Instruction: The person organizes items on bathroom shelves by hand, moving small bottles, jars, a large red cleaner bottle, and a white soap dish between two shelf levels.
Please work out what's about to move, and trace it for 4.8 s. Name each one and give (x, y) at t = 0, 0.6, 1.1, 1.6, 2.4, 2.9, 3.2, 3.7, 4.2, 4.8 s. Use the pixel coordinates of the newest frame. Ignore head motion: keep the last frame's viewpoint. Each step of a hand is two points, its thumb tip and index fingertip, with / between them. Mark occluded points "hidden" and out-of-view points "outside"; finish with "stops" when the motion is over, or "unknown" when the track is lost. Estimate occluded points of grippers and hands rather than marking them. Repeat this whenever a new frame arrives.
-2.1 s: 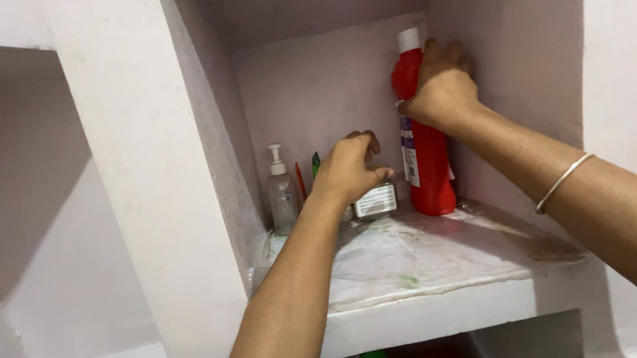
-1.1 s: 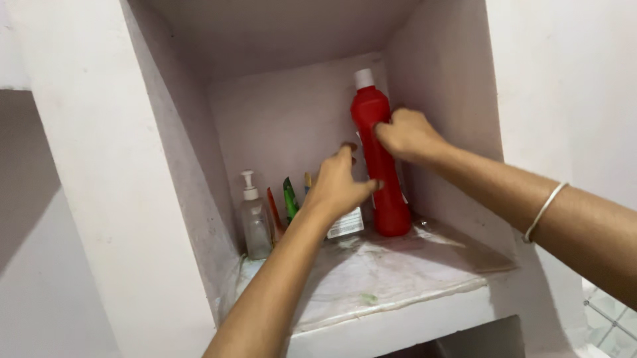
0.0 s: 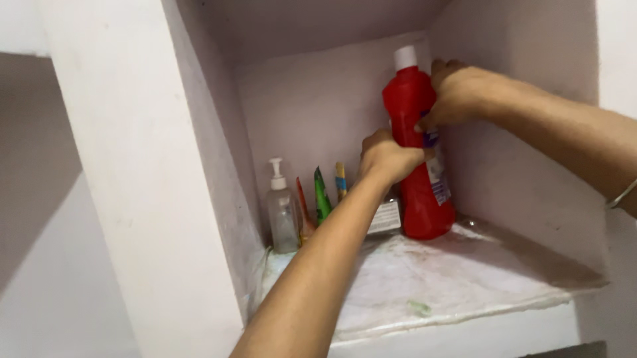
left hand: (429, 154)/(408, 147) (412, 153)/(397, 144) (411, 161)/(400, 149) (406, 157)/(391, 139) (402, 159)/(382, 134) (405, 162)/(381, 140) (400, 200)/(375, 176) (378, 218)/(371, 193) (382, 217)/(370, 193) (384, 180)/(365, 155)
right hand: (423, 131)/(443, 82) (423, 131)/(421, 99) (424, 129)/(433, 99) (422, 125)/(433, 92) (419, 136)/(435, 76) (421, 137)/(433, 80) (423, 147)/(440, 88) (422, 144)/(436, 81) (420, 145)/(435, 82) (428, 125)/(439, 77)

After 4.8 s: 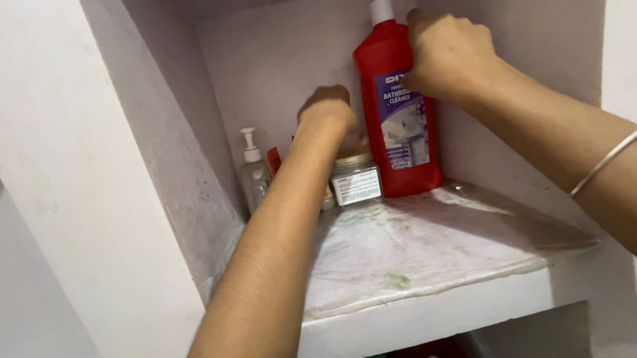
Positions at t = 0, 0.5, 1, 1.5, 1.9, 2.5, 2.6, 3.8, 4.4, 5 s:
left hand: (363, 147)/(343, 121) (354, 130)/(345, 112) (366, 126)/(357, 111) (381, 178)/(368, 149) (376, 188)/(371, 159) (377, 203)/(379, 168) (357, 199)/(371, 164) (299, 171)/(309, 140) (356, 163)/(353, 134) (438, 298)/(408, 229)
right hand: (409, 84)/(420, 28) (398, 117)/(391, 88) (404, 126)/(397, 98) (451, 184)/(431, 149) (439, 198)/(430, 162) (428, 230)/(410, 172) (428, 223)/(412, 167) (460, 169)/(443, 142) (480, 178)/(447, 144) (554, 287)/(514, 222)

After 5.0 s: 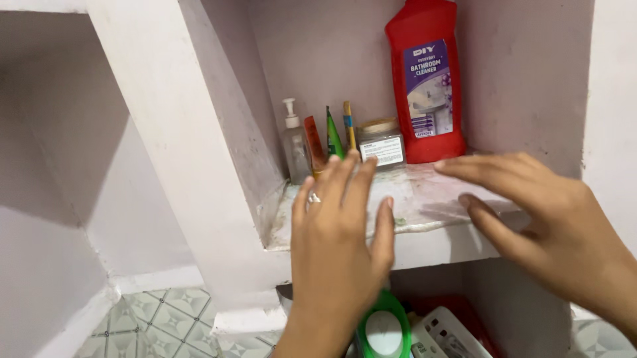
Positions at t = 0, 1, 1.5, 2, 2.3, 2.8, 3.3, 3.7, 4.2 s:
white slotted soap dish: (450, 337) (450, 337) (454, 347) (451, 344) (457, 337) (444, 332) (435, 340) (434, 349) outside
Clinic Plus shampoo sachet: hidden (461, 354) (461, 354) (461, 354) (464, 343) (447, 344) (432, 353) outside outside
left hand: (385, 203)/(369, 162) (434, 353)/(432, 314) outside/(416, 339) outside/(426, 350) (455, 357)/(438, 347) (429, 349)/(416, 341) outside/(407, 351) outside/(403, 355) outside
right hand: (468, 206)/(446, 164) (501, 347)/(489, 313) outside/(464, 320) (482, 355)/(468, 316) (479, 352)/(472, 317) (476, 353)/(469, 321) outside/(456, 356) outside outside

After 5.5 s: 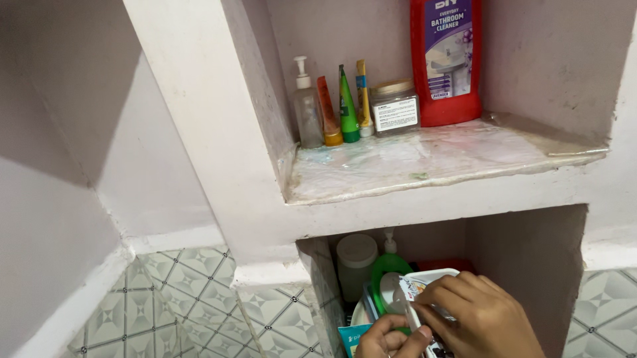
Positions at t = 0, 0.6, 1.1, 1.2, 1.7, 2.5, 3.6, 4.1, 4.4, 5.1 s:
white slotted soap dish: (441, 316) (439, 313) (434, 314) (433, 314) (447, 321) (457, 348) (452, 344) (437, 331) (432, 331) (429, 330)
Clinic Plus shampoo sachet: (418, 294) (419, 293) (416, 289) (416, 289) (438, 291) (443, 289) (445, 297) (425, 284) (408, 277) (405, 279)
Clinic Plus shampoo sachet: hidden (437, 340) (435, 344) (436, 345) (448, 345) outside outside (427, 352) (426, 348) (430, 272)
left hand: (424, 333)/(416, 326) (413, 324)/(408, 320) (408, 320)/(404, 319) (407, 320)/(404, 320) (409, 315)/(405, 316) (401, 309)/(406, 328) (397, 307)/(403, 326) (384, 301)/(390, 313) (383, 299)/(389, 313) (377, 300)/(383, 312)
right hand: (423, 310)/(427, 302) (460, 355)/(444, 323) (442, 332)/(441, 315) (446, 325)/(443, 307) (459, 281)/(457, 273) (458, 267)/(450, 256) (448, 279)/(452, 261) (453, 335)/(431, 312) (429, 348)/(410, 316) (480, 301)/(436, 289)

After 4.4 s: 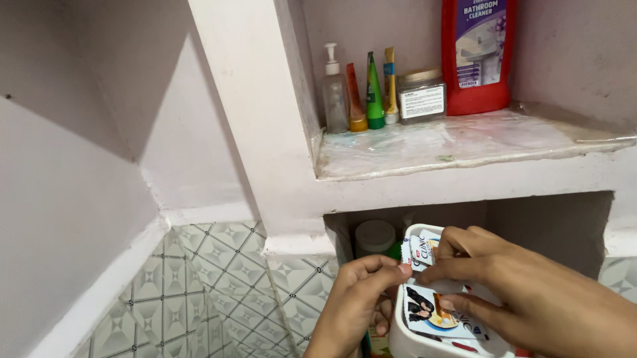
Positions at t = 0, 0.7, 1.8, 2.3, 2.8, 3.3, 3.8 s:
white slotted soap dish: (450, 296) (446, 297) (460, 302) (462, 304) (465, 307) (460, 308) (457, 308)
Clinic Plus shampoo sachet: (428, 249) (426, 251) (444, 255) (443, 250) (434, 239) (431, 242) (447, 242)
Clinic Plus shampoo sachet: (443, 313) (450, 245) (462, 263) (456, 258) (441, 243) (433, 244) (448, 245)
right hand: (446, 313)/(429, 286) (498, 273)/(455, 260) (450, 288)/(456, 258) (441, 270)/(455, 254) (433, 253)/(449, 249) (440, 230)/(440, 233) (461, 242)/(476, 244)

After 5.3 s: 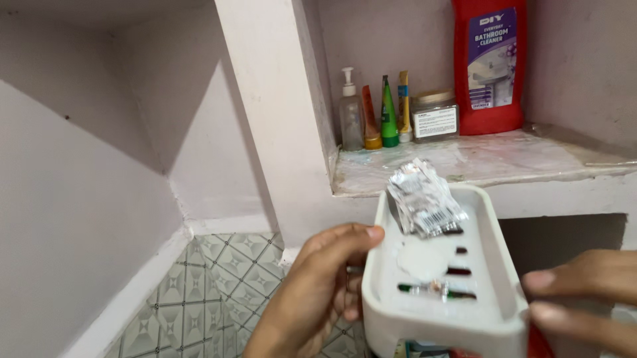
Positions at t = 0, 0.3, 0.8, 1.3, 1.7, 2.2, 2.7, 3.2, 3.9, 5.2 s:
white slotted soap dish: (441, 264) (438, 227) (424, 174) (395, 140) (382, 152) (372, 152) stops
Clinic Plus shampoo sachet: (425, 199) (415, 173) (398, 135) (381, 108) (368, 129) (361, 131) (359, 118) (361, 117) (361, 112) (367, 121)
Clinic Plus shampoo sachet: (427, 202) (417, 175) (400, 137) (383, 109) (369, 130) (362, 132) (360, 120) (362, 118) (362, 113) (369, 122)
left hand: (374, 230)/(386, 249) (373, 197)/(390, 219) (372, 186)/(342, 164) (377, 163)/(375, 122) (355, 168)/(357, 155) (352, 166)/(357, 164) (356, 150)/(360, 151) (368, 153)/(371, 155) (368, 151)/(374, 131) (410, 160)/(396, 149)
right hand: (555, 336)/(533, 312) (481, 314)/(485, 262) (487, 240)/(469, 163) (433, 174)/(421, 117) (414, 174)/(393, 135) (403, 155)/(386, 142) (396, 151)/(392, 133) (393, 152)/(395, 122) (405, 150)/(397, 127) (435, 167)/(423, 142)

